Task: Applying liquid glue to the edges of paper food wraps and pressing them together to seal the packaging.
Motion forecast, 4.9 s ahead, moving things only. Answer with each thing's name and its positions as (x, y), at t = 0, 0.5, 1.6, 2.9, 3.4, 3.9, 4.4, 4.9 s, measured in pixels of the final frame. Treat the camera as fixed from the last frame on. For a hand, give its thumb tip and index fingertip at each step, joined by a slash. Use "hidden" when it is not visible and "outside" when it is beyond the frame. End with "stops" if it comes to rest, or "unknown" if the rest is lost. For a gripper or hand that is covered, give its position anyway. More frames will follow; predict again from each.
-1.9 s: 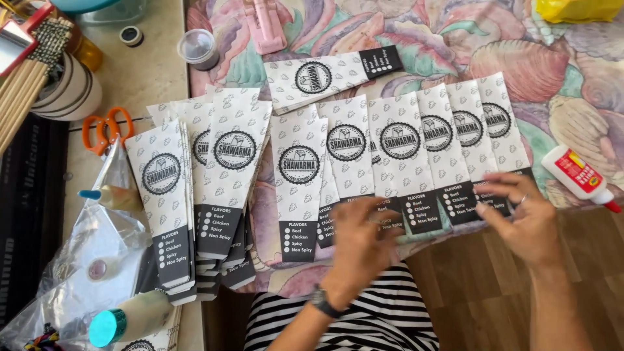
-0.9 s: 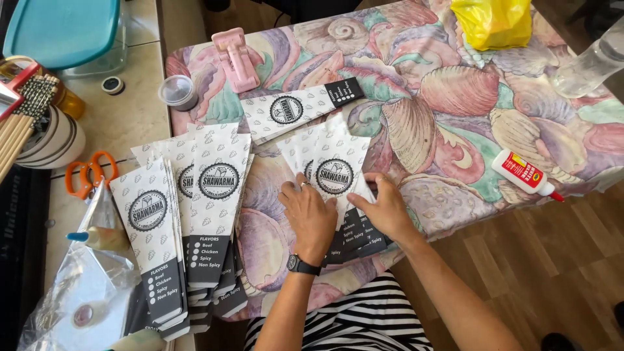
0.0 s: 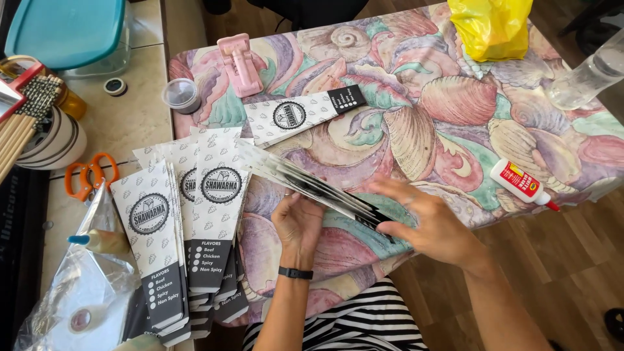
bunch of shawarma paper wraps: (317, 190) (338, 197) (371, 209) (366, 214) (363, 217) (367, 223) (367, 219) (355, 225)
left hand: (299, 197)/(295, 176) (316, 207)/(311, 178) (327, 228)/(310, 197) (321, 223)/(306, 201) (314, 222)/(301, 205) stops
right hand: (382, 228)/(370, 190) (382, 226)/(386, 216) (470, 208)/(443, 183) (439, 201)/(437, 195) (423, 229)/(429, 202) (445, 226)/(442, 199) (443, 216)/(441, 211) (440, 229)/(449, 186)

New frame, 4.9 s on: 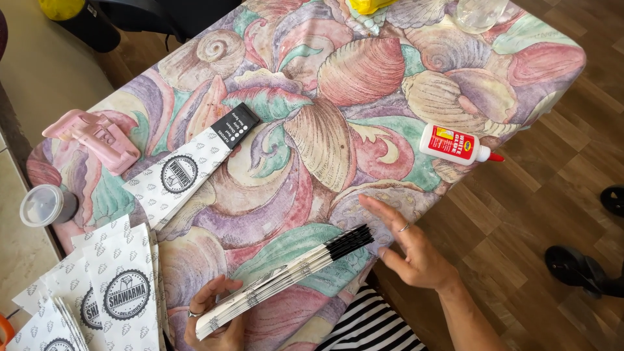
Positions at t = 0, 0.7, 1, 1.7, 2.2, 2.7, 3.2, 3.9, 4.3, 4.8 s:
bunch of shawarma paper wraps: (285, 280) (305, 313) outside outside outside (303, 323) (287, 340) (178, 170) (195, 155) (206, 154)
left hand: (244, 293)/(220, 278) (236, 342)/(206, 295) outside outside outside (301, 299)/(308, 299) (275, 342)/(272, 348) (88, 249)/(52, 247) (201, 218)/(186, 204) (188, 264)/(176, 251)
right hand: (378, 245)/(368, 198) (387, 264)/(381, 247) outside outside outside outside outside (240, 114)/(249, 89) (232, 151)/(209, 100) (240, 157)/(224, 132)

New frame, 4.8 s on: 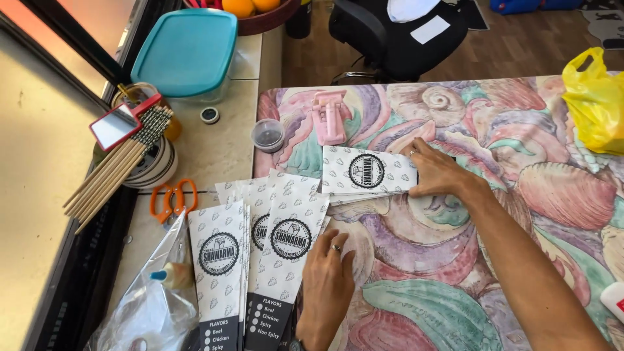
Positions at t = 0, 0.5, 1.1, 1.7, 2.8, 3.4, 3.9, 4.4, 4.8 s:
bunch of shawarma paper wraps: (380, 172) (399, 162) stops
shawarma paper wrap: (284, 263) (279, 265) (346, 289) (391, 277) (400, 273) (421, 263) (443, 272) (435, 279) (437, 281)
shawarma paper wrap: hidden hidden (297, 267) (336, 278) (341, 276) stops
shawarma paper wrap: (218, 279) (218, 279) (236, 280) (258, 286) stops
pile of shawarma paper wraps: (250, 271) (250, 271) (250, 281) (262, 287) stops
left hand: (349, 251)/(343, 235) (295, 285)/(282, 254) (267, 285)/(270, 254) (369, 325)/(357, 293) (408, 346)/(406, 332) (408, 343)/(412, 316) (390, 346)/(399, 310) outside outside
right hand: (413, 193)/(410, 166) (407, 199)/(406, 148) (351, 343)/(335, 310) (415, 350)/(405, 332) (456, 346)/(456, 336) (529, 321)/(539, 322) outside/(460, 350) outside outside

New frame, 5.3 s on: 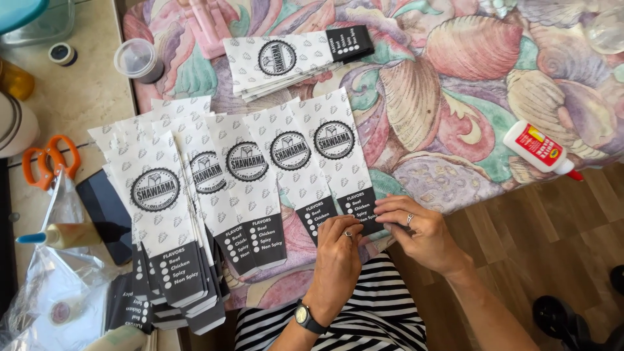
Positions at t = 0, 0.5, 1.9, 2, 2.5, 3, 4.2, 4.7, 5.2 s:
shawarma paper wrap: (341, 162) (415, 139) (454, 126) stops
shawarma paper wrap: (298, 173) (300, 175) (348, 161) (350, 160) (411, 138) (419, 135) stops
shawarma paper wrap: (254, 186) (254, 186) (254, 186) (254, 186) (254, 186) (254, 186) (322, 171) (323, 170) (357, 156)
left hand: (363, 233)/(361, 227) (320, 242)/(331, 223) (364, 229)/(368, 223) (362, 229)/(370, 218) (422, 208)/(429, 190) (403, 205)/(409, 185) (336, 250)/(330, 246) (328, 239)/(331, 238) (378, 227)/(385, 200)
right hand: (385, 223)/(374, 222) (431, 203)/(422, 191) (385, 224)/(386, 223) (394, 219)/(391, 220) (461, 187)/(462, 174) (472, 189)/(473, 178) (347, 248)/(343, 242) (349, 239)/(346, 237) (436, 204)/(435, 189)

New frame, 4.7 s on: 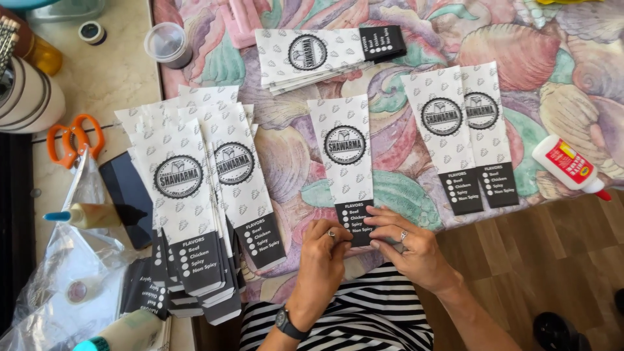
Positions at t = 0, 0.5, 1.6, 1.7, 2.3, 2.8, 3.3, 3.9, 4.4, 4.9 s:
shawarma paper wrap: (348, 170) (382, 158) (410, 155) stops
shawarma paper wrap: (244, 188) (244, 188) (319, 182) (321, 180) (321, 178) (324, 178) (370, 161) stops
shawarma paper wrap: (185, 204) (185, 204) (185, 204) (185, 204) (185, 204) (185, 204) (185, 204) (185, 206) (314, 172) (320, 173)
left hand: (347, 240)/(351, 239) (399, 231)/(408, 206) (336, 222)/(342, 192) (330, 219)/(333, 200) (340, 258)/(337, 252) (328, 248)/(335, 240) (379, 236)/(383, 212) (212, 253)/(208, 198) (342, 207)/(333, 182) (334, 260)/(328, 246)
right hand: (371, 242)/(369, 240) (460, 213)/(461, 198) (359, 254)/(351, 240) (341, 265)/(337, 246) (352, 255)/(346, 248) (354, 246)/(352, 247) (428, 227)/(427, 212) (395, 236)/(392, 221) (390, 236)/(386, 222) (341, 260)/(338, 243)

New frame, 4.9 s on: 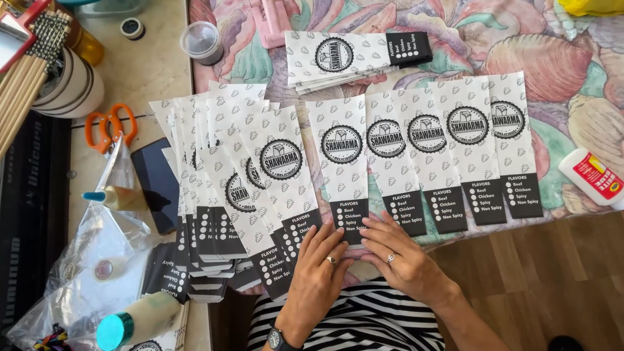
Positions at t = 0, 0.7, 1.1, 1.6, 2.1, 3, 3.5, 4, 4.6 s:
shawarma paper wrap: (344, 170) (346, 174) (352, 172) (365, 173) stops
shawarma paper wrap: (290, 183) (290, 183) (290, 183) (290, 183) (325, 175) stops
pile of shawarma paper wraps: (226, 195) (226, 195) (226, 195) (226, 195) (226, 195) (226, 195) (226, 195) (226, 195) (203, 192)
left hand: (353, 258)/(347, 243) (347, 244)/(349, 242) (354, 244)/(363, 227) (367, 245)/(375, 228) (341, 235)/(349, 206) (342, 255)/(343, 248) (340, 253)/(340, 252) (331, 248)/(337, 242) (256, 235)/(256, 221)
right hand: (359, 258)/(358, 241) (371, 244)/(370, 243) (408, 238)/(406, 222) (413, 240)/(413, 226) (378, 246)/(374, 231) (353, 254)/(352, 246) (355, 252)/(354, 248) (356, 245)/(358, 246) (355, 249)/(349, 239)

